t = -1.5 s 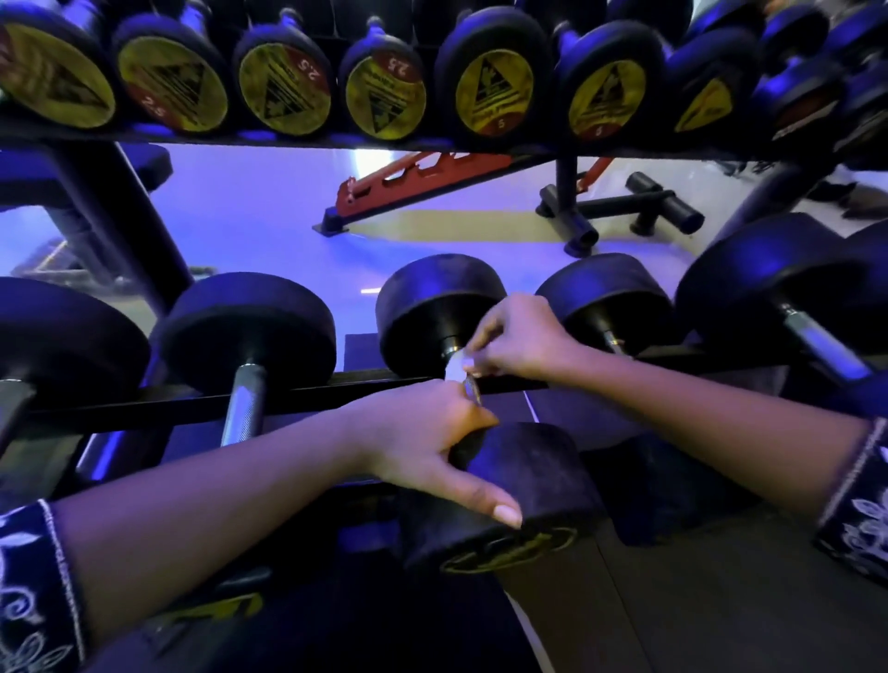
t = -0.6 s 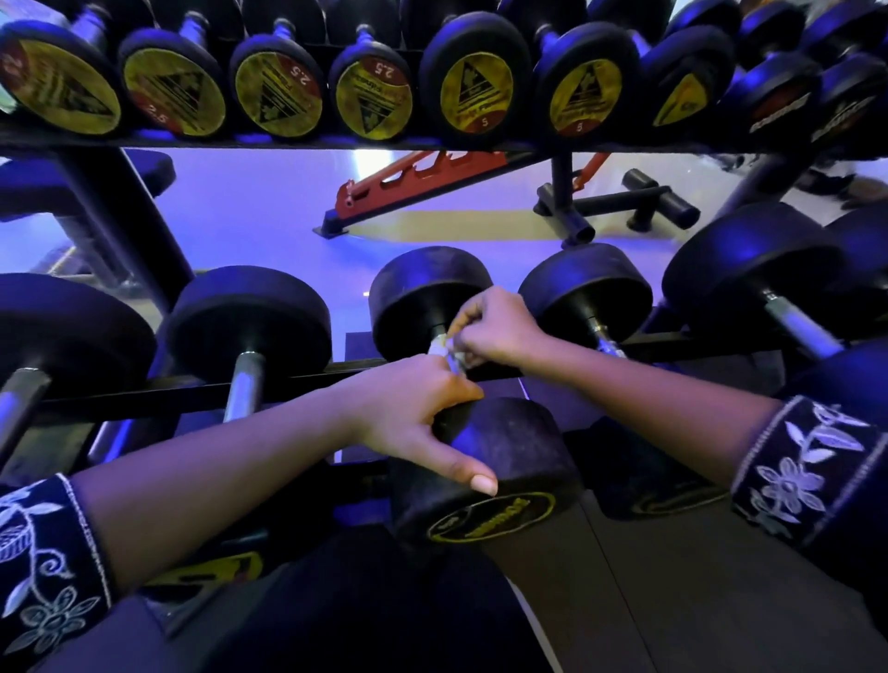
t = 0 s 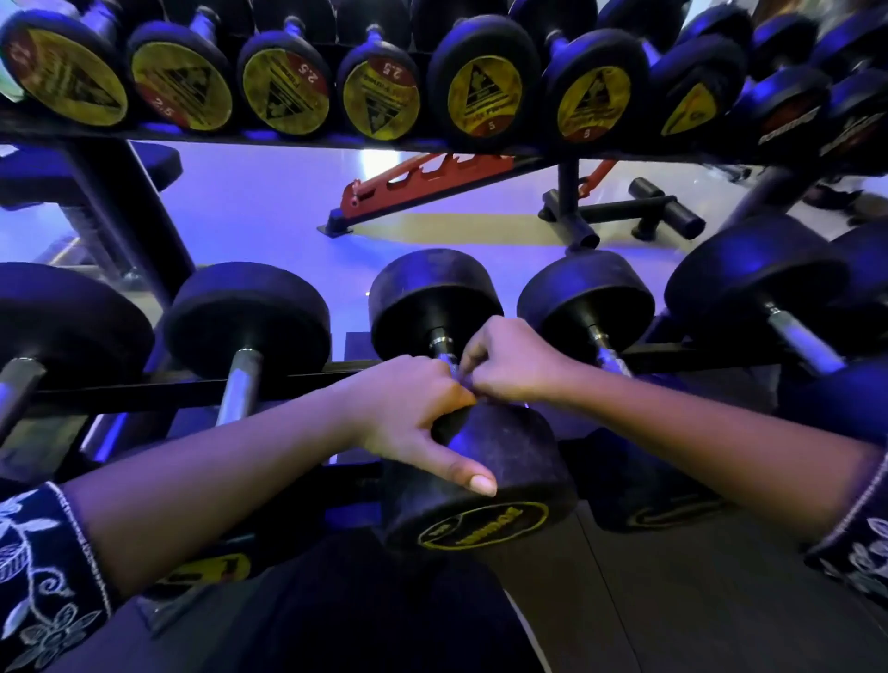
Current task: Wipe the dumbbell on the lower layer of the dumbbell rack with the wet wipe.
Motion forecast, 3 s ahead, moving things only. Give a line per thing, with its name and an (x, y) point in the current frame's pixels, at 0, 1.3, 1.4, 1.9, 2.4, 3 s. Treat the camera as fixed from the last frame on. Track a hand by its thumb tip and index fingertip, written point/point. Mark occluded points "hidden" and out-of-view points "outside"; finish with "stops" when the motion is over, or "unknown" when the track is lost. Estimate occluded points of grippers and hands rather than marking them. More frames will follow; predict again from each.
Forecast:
white wet wipe: (457, 373) (450, 364) (442, 356) (472, 385) (631, 346) (628, 368)
left hand: (488, 477)/(449, 424) (490, 473)/(443, 414) (491, 473)/(439, 417) (492, 480)/(439, 422) (699, 511)/(697, 415) (678, 484)/(694, 381)
right hand: (481, 384)/(469, 391) (469, 376)/(457, 381) (462, 345)/(446, 353) (485, 382)/(469, 381) (665, 342)/(627, 333) (646, 371)/(624, 364)

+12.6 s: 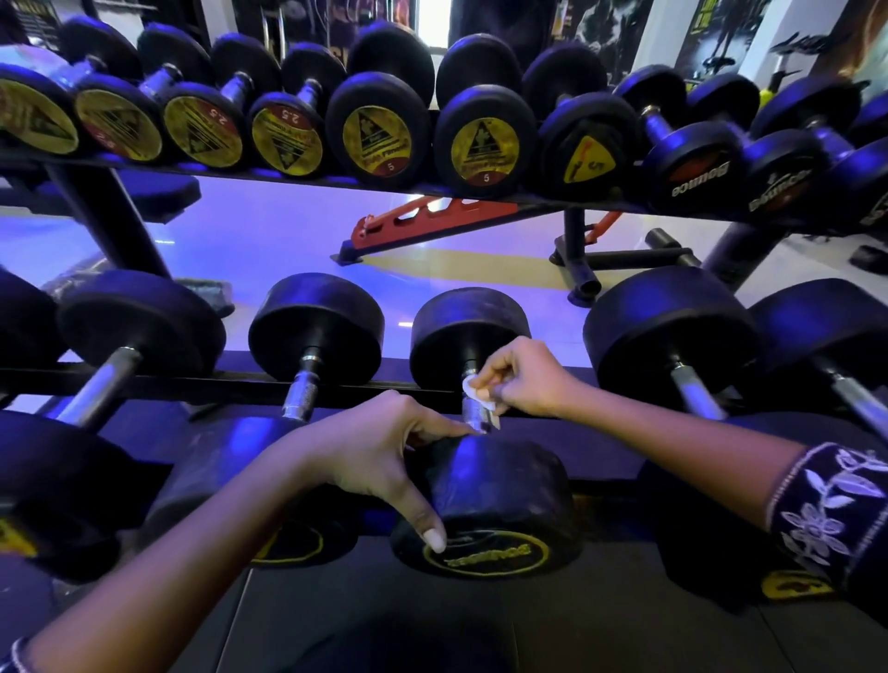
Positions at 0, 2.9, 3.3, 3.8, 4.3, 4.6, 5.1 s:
white wet wipe: (479, 394) (482, 404) (529, 406) (663, 361) (713, 378) (695, 378) (690, 379)
right hand: (486, 392)/(478, 390) (488, 409)/(486, 404) (537, 415)/(531, 407) (667, 365)/(667, 352) (722, 389)/(715, 385) (713, 391)/(702, 380) (702, 387)/(692, 377)

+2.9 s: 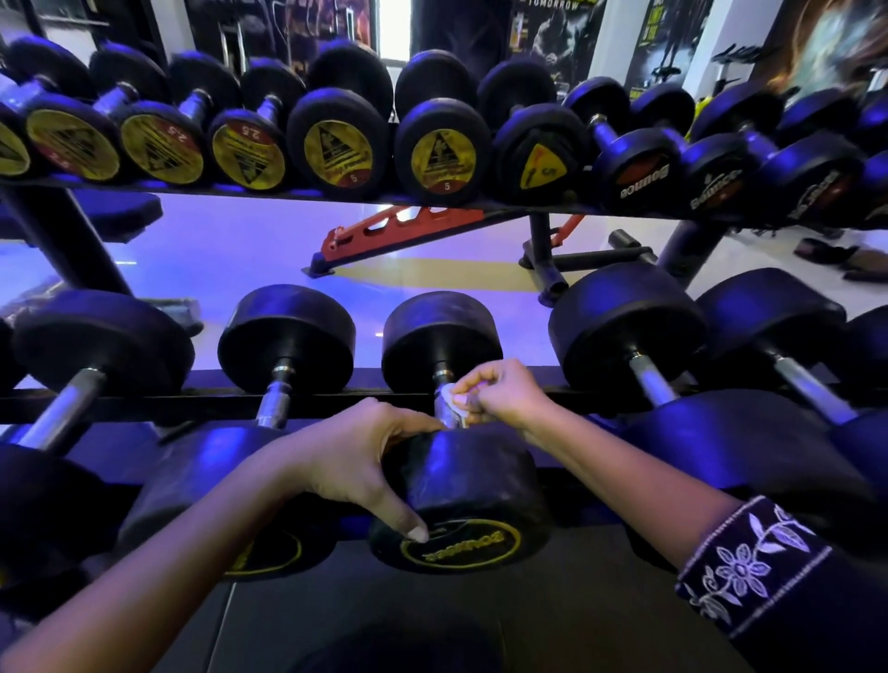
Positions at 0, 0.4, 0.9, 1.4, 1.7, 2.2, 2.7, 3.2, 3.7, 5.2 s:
white wet wipe: (454, 401) (498, 400) (618, 349) (666, 363) (651, 365) (647, 366) (648, 364) (659, 368) (660, 376) (660, 359)
left hand: (446, 536)/(463, 457) (520, 497)/(518, 427) (633, 447)/(616, 386) (744, 458)/(735, 371) (716, 456)/(735, 374) (739, 453)/(737, 372) (836, 386)/(738, 369) (816, 388)/(731, 383) (809, 392)/(724, 403) (790, 372)/(729, 404)
right hand: (460, 405)/(457, 401) (507, 409)/(500, 401) (621, 352)/(620, 340) (674, 373)/(668, 369) (668, 375)/(656, 366) (658, 373)/(648, 364) (663, 365)/(644, 366) (673, 369)/(654, 368) (675, 377)/(656, 372) (672, 363)/(657, 359)

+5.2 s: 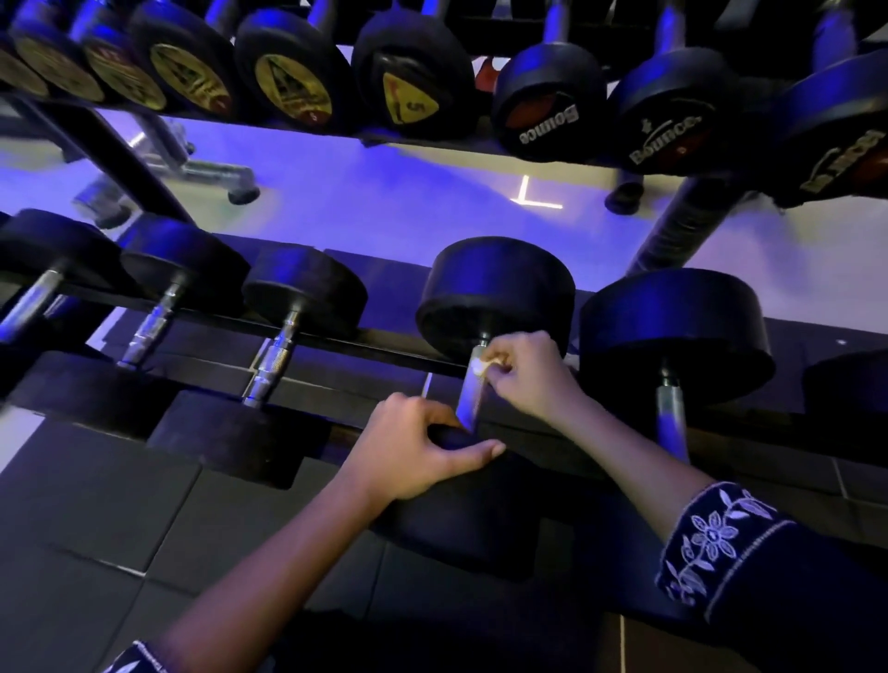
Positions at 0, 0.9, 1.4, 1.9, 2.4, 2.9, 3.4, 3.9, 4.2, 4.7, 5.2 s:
white wet wipe: (481, 364) (473, 391) (485, 374) (474, 382) (468, 400) (476, 376) (464, 356) (483, 373) (482, 413) (482, 394) (496, 382)
left hand: (499, 439)/(463, 441) (494, 444)/(449, 446) (496, 445)/(442, 452) (496, 446)/(447, 448) (473, 574)/(522, 443) (418, 560)/(483, 438) (407, 556)/(462, 434) (417, 559)/(467, 437) (418, 559)/(468, 439) (423, 561)/(469, 441) (452, 557)/(478, 444)
right hand: (492, 370)/(479, 362) (478, 404)/(476, 397) (492, 379)/(488, 370) (477, 401)/(474, 379) (480, 406)/(469, 397) (486, 382)/(479, 370) (467, 354)/(465, 346) (486, 376)/(488, 375) (486, 412)/(485, 414) (487, 395)/(488, 391) (498, 392)/(498, 375)

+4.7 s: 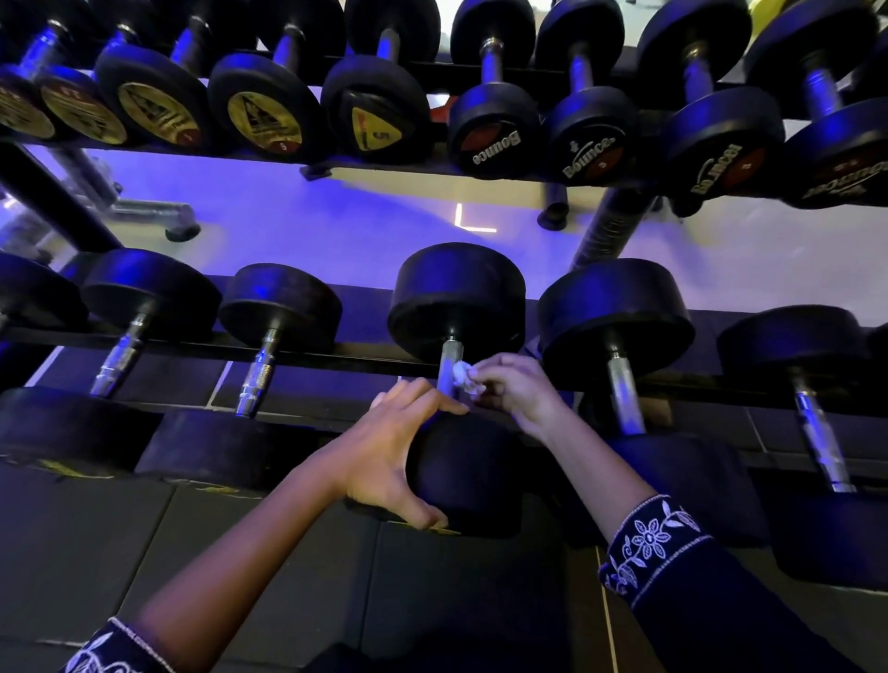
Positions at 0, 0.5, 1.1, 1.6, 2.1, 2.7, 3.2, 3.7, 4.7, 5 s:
white wet wipe: (466, 380) (475, 372) (472, 391) (473, 382) (474, 389) (476, 399) (484, 391) (502, 368) (628, 379) (629, 387)
left hand: (441, 522)/(467, 413) (467, 513)/(475, 415) (475, 420)/(468, 415) (476, 421)/(472, 412) (475, 421)/(470, 407) (478, 421)/(473, 406) (483, 418)/(464, 413) (501, 400)/(494, 394) (751, 488)/(685, 437) (753, 489)/(691, 435)
right hand: (471, 381)/(472, 376) (478, 381)/(476, 366) (480, 396)/(474, 392) (481, 393)/(470, 386) (472, 397)/(458, 395) (490, 413)/(471, 405) (495, 396)/(477, 386) (511, 379)/(498, 370) (633, 389)/(620, 372) (626, 393)/(626, 383)

